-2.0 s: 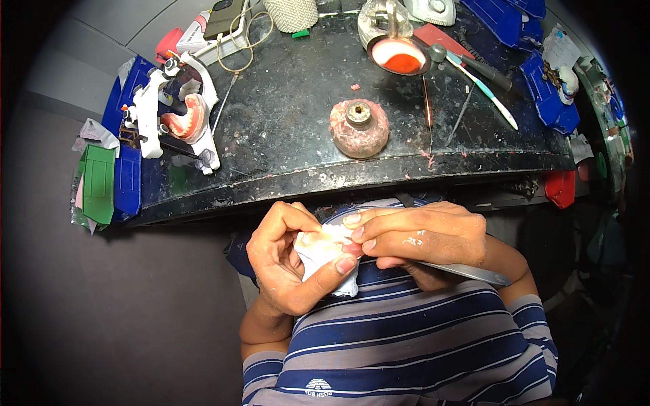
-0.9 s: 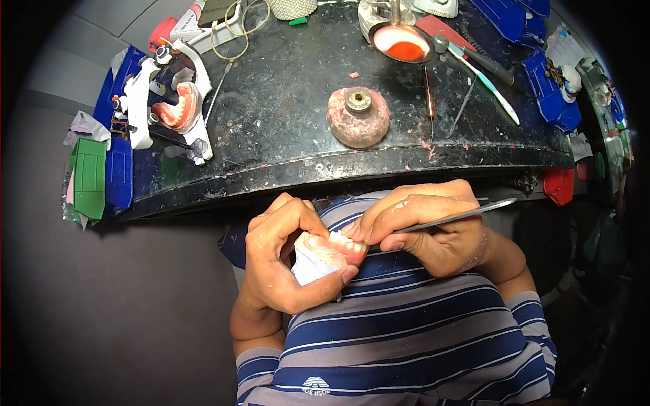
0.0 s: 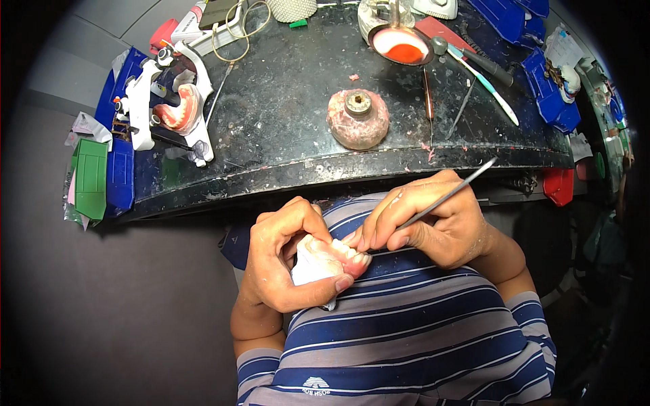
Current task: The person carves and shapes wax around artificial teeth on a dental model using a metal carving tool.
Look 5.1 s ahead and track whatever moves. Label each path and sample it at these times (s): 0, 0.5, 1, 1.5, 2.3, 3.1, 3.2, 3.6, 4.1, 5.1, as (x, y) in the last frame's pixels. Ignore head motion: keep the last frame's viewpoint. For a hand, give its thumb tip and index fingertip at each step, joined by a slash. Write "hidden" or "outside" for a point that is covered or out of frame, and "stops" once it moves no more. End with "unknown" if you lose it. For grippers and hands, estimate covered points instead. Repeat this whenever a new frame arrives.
wax denture on white plaster model: (327, 264) (331, 242) (329, 244) (329, 241) (326, 242) (324, 240) (325, 240) (330, 240) (329, 266) (332, 231)
metal wax carving tool: (429, 210) (467, 201) (419, 275) (415, 277) (415, 276) (410, 274) (410, 272) (459, 229) (428, 211) (417, 251)
left hand: (347, 277)/(320, 250) (354, 248)/(318, 234) (356, 247)/(312, 232) (354, 245)/(312, 231) (352, 244)/(309, 230) (350, 239)/(308, 230) (351, 238)/(308, 230) (353, 241)/(315, 229) (330, 278)/(324, 238) (360, 233)/(321, 228)
right hand: (383, 247)/(376, 242) (432, 219)/(422, 203) (378, 265)/(365, 247) (374, 265)/(364, 240) (375, 263)/(358, 243) (374, 254)/(359, 231) (374, 252)/(360, 228) (416, 229)/(400, 206) (392, 243)/(373, 239) (383, 255)/(375, 226)

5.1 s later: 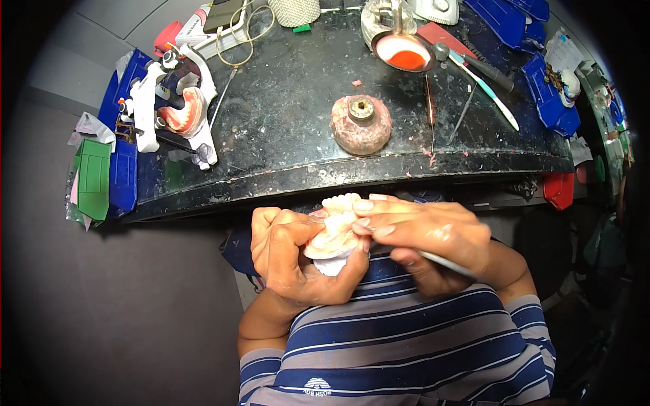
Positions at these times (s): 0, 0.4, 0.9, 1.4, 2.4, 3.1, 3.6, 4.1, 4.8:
metal wax carving tool: (418, 254) (412, 277) (409, 280) (408, 282) (408, 280) (407, 280) (405, 277) (450, 233) (403, 287)
right hand: (384, 258)/(377, 230) (370, 259)/(359, 242) (369, 260)/(358, 241) (374, 265)/(362, 241) (374, 264)/(361, 238) (368, 260)/(357, 239) (370, 260)/(355, 233) (409, 227)/(399, 196) (361, 269)/(351, 246)

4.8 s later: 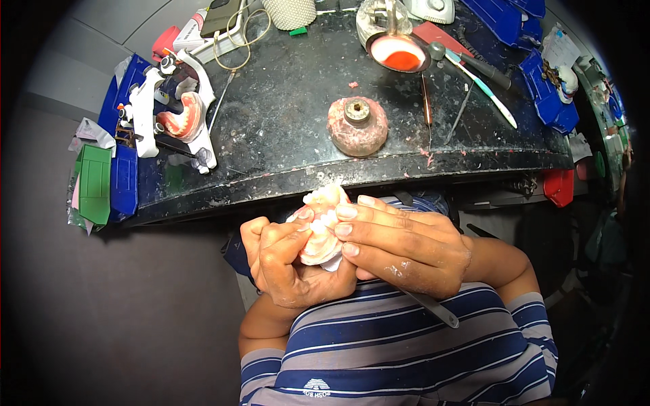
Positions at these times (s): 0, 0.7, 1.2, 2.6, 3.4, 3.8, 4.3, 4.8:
wax denture on white plaster model: (322, 230) (324, 232) (328, 231) (334, 237) (333, 239) (331, 238) (327, 234) (328, 232)
metal wax carving tool: (401, 287) (405, 285) (418, 265) (426, 242) (469, 237) (409, 264) (407, 280) (410, 277)
right hand: (359, 270)/(348, 247) (361, 264)/(352, 242) (369, 252)/(360, 231) (372, 255)/(366, 231) (423, 278)/(408, 230) (376, 263)/(369, 232) (373, 266)/(361, 240) (367, 260)/(354, 235)

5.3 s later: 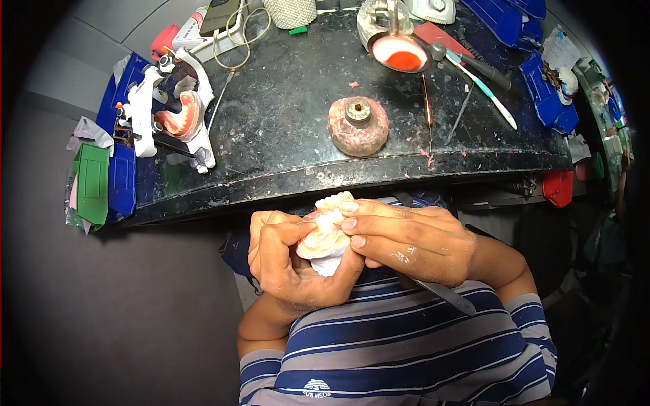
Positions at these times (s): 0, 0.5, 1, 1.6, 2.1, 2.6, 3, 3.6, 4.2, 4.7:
wax denture on white plaster model: (326, 234) (324, 236) (334, 240) (334, 262) (337, 252) (331, 232) (327, 235) (319, 228) stops
metal wax carving tool: (409, 276) (405, 277) (439, 242) (419, 205) (450, 170) (437, 249) (434, 255) (405, 291) stops
left hand: (357, 239)/(313, 231) (352, 237)/(310, 228) (360, 242)/(322, 232) (343, 277)/(328, 241) (353, 263)/(327, 239) (359, 235)/(322, 227) (359, 243)/(312, 231) (357, 238)/(305, 236) (356, 232)/(305, 230) (358, 231)/(307, 231)
right hand: (369, 260)/(361, 235) (369, 255)/(366, 233) (400, 251)/(388, 216) (387, 228)/(369, 230) (443, 195)/(412, 196) (391, 250)/(373, 227) (406, 263)/(392, 246) (364, 272)/(352, 254) (361, 267)/(350, 246) (364, 264)/(357, 241)

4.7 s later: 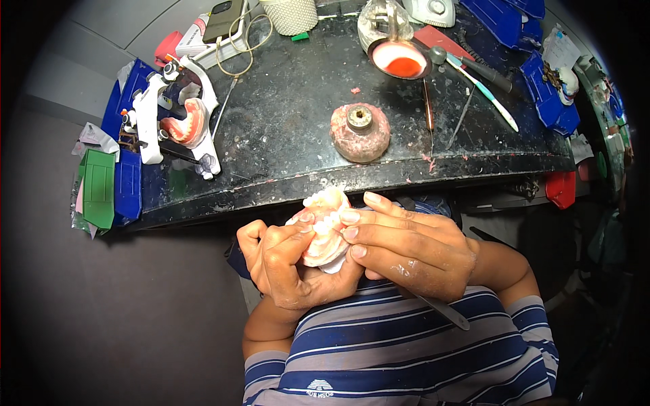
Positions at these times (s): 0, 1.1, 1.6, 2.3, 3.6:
wax denture on white plaster model: (324, 230) (328, 251) (327, 255) (334, 248) (330, 269)
metal wax carving tool: (408, 289) (429, 268) (427, 267) (430, 231) (429, 211)
left hand: (361, 235)/(311, 236) (355, 252)/(316, 236) (357, 254)/(317, 235) (355, 247)/(326, 242) (342, 288)/(324, 252)
right hand: (366, 268)/(359, 246) (378, 272)/(369, 254) (378, 269)/(366, 250) (377, 241)/(371, 229) (384, 241)/(370, 242)

